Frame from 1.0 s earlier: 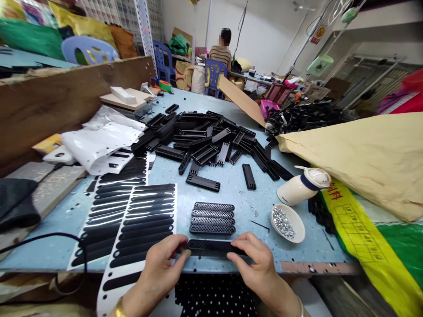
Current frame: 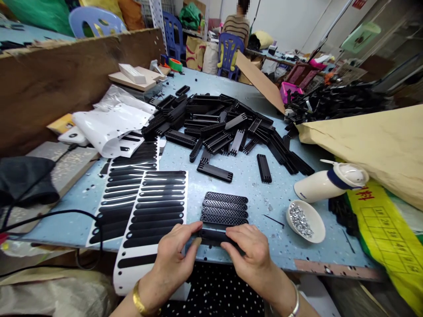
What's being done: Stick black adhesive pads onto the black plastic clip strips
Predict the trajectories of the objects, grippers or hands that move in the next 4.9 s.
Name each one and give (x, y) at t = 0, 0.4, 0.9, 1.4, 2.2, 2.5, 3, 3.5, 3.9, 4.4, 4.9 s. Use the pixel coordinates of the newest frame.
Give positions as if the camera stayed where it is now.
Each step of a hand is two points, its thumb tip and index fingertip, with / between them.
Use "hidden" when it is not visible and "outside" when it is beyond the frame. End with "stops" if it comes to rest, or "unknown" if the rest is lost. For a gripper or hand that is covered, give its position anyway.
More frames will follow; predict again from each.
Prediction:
black adhesive pad: (215, 235) (215, 235) (215, 234) (216, 235) (217, 235) (219, 236) (219, 235) (219, 235) (220, 235) (228, 237) (228, 236)
black plastic clip strip: (215, 240) (215, 240) (215, 239) (216, 239) (217, 239) (219, 240) (219, 239) (219, 239) (219, 239) (227, 243) (227, 242)
left hand: (197, 237)/(204, 225) (197, 236)/(204, 225) (197, 235)/(204, 225) (198, 236)/(205, 226) (198, 239)/(208, 229) (194, 241)/(208, 232) stops
right hand: (226, 241)/(222, 237) (226, 241)/(222, 236) (226, 240)/(222, 237) (225, 239)/(221, 239) (224, 240)/(221, 238) (224, 241)/(221, 237) (224, 243)/(222, 234) (230, 243)/(223, 233) (233, 245)/(226, 232) (248, 252)/(249, 233) (261, 236)/(253, 232)

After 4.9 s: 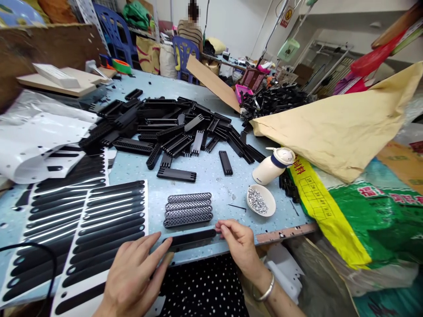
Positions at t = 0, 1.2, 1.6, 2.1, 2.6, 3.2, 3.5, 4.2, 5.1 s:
black adhesive pad: (101, 265) (101, 265) (101, 265) (104, 286) (94, 282) (155, 239) (183, 254) (186, 243) (212, 209)
white backing sheet of black pads: (106, 245) (96, 264) (94, 276) (99, 276) (94, 273) (110, 265) (111, 255) (114, 237) (114, 237)
left hand: (164, 252)/(171, 239) outside outside/(76, 308) outside/(84, 304) outside/(88, 308) (70, 312)/(83, 297) unknown
right hand: (222, 227)/(216, 225) (105, 309)/(94, 313) (106, 312)/(91, 313) (88, 305)/(71, 298) (85, 299)/(67, 310) (141, 253)/(133, 243) (184, 258)/(176, 254) (205, 245)/(199, 240) (214, 211)/(212, 211)

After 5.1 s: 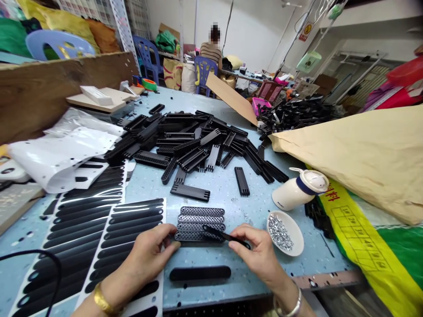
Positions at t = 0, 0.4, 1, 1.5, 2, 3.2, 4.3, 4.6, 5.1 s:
black adhesive pad: (227, 237) (220, 246) (195, 247) stops
black plastic clip strip: (199, 237) (197, 247) (197, 253) stops
left hand: (178, 241)/(178, 237) (170, 252)/(176, 244) (171, 252)/(177, 252) (171, 251)/(177, 251) (171, 251)/(177, 250) (173, 250)/(178, 250) (173, 250)/(178, 251) (173, 250)/(178, 248) (174, 251)/(181, 245)
right hand: (230, 242)/(228, 241) (228, 250)/(224, 248) (212, 249)/(206, 245) (210, 248)/(203, 244) stops

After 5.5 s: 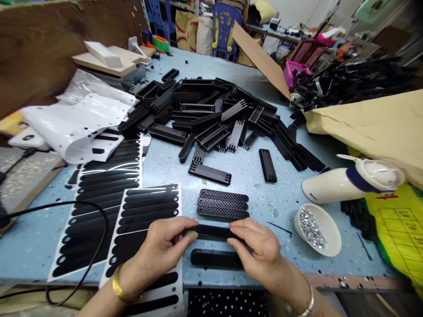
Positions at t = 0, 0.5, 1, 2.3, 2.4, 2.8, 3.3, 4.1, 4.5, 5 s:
right hand: (234, 238)/(226, 233) (234, 236)/(226, 234) (235, 238)/(226, 234) (238, 237)/(229, 230) (239, 238)/(228, 231) (240, 240)/(229, 233) (244, 241)/(240, 235) (252, 234)/(253, 230) (251, 234)/(254, 237) (252, 235)/(254, 242)

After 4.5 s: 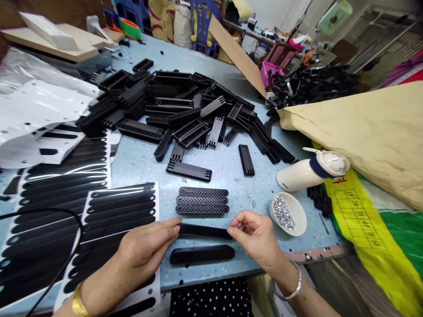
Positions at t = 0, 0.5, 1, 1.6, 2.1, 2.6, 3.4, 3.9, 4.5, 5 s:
black adhesive pad: (204, 231) (205, 231) (205, 231) (204, 231) (205, 232) (204, 231) (205, 231) (206, 232) (224, 228) (224, 230)
black plastic clip strip: (204, 234) (204, 234) (204, 235) (204, 235) (205, 235) (204, 235) (205, 235) (206, 237) (224, 233) (224, 235)
left hand: (172, 237)/(182, 232) (173, 236)/(183, 232) (174, 235)/(183, 232) (173, 236)/(183, 232) (174, 236)/(183, 232) (174, 236)/(183, 231) (175, 238)/(184, 232) (176, 244)/(187, 229) (217, 236)/(228, 231) (215, 236)/(233, 231)
right hand: (230, 228)/(233, 230) (231, 229)/(233, 235) (232, 230)/(235, 237) (232, 232)/(234, 241) (233, 233)/(235, 240) (233, 233)/(235, 242) (242, 227)/(237, 226) (233, 235)/(228, 221) (231, 232)/(226, 222) (230, 235)/(225, 226)

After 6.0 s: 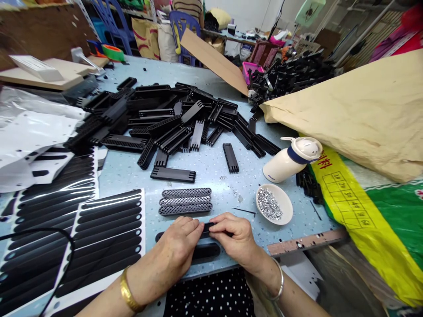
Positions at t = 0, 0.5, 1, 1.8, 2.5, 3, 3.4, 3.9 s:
black adhesive pad: (203, 229) (183, 233) (178, 238) (179, 236) (179, 233) (172, 234) (159, 235) (158, 237)
black plastic clip strip: (203, 233) (183, 237) (178, 243) (179, 242) (179, 238) (172, 239) (160, 240) (159, 242)
thin black pin tool: (245, 211) (245, 211) (245, 211) (240, 211) (238, 199) (183, 228) (172, 231) (170, 231)
left hand: (195, 235)/(213, 230) (144, 241)/(152, 229) (144, 249)/(152, 239) (152, 244)/(162, 232) (155, 237)/(163, 226) (154, 238)/(163, 229) (152, 239)/(163, 231) (154, 241)/(163, 240)
right hand: (212, 232)/(207, 230) (222, 225)/(214, 223) (208, 225)/(203, 227) (237, 211)/(230, 209) (238, 206)/(233, 211) (181, 227)/(176, 238) (172, 228)/(172, 246) (168, 229)/(168, 239)

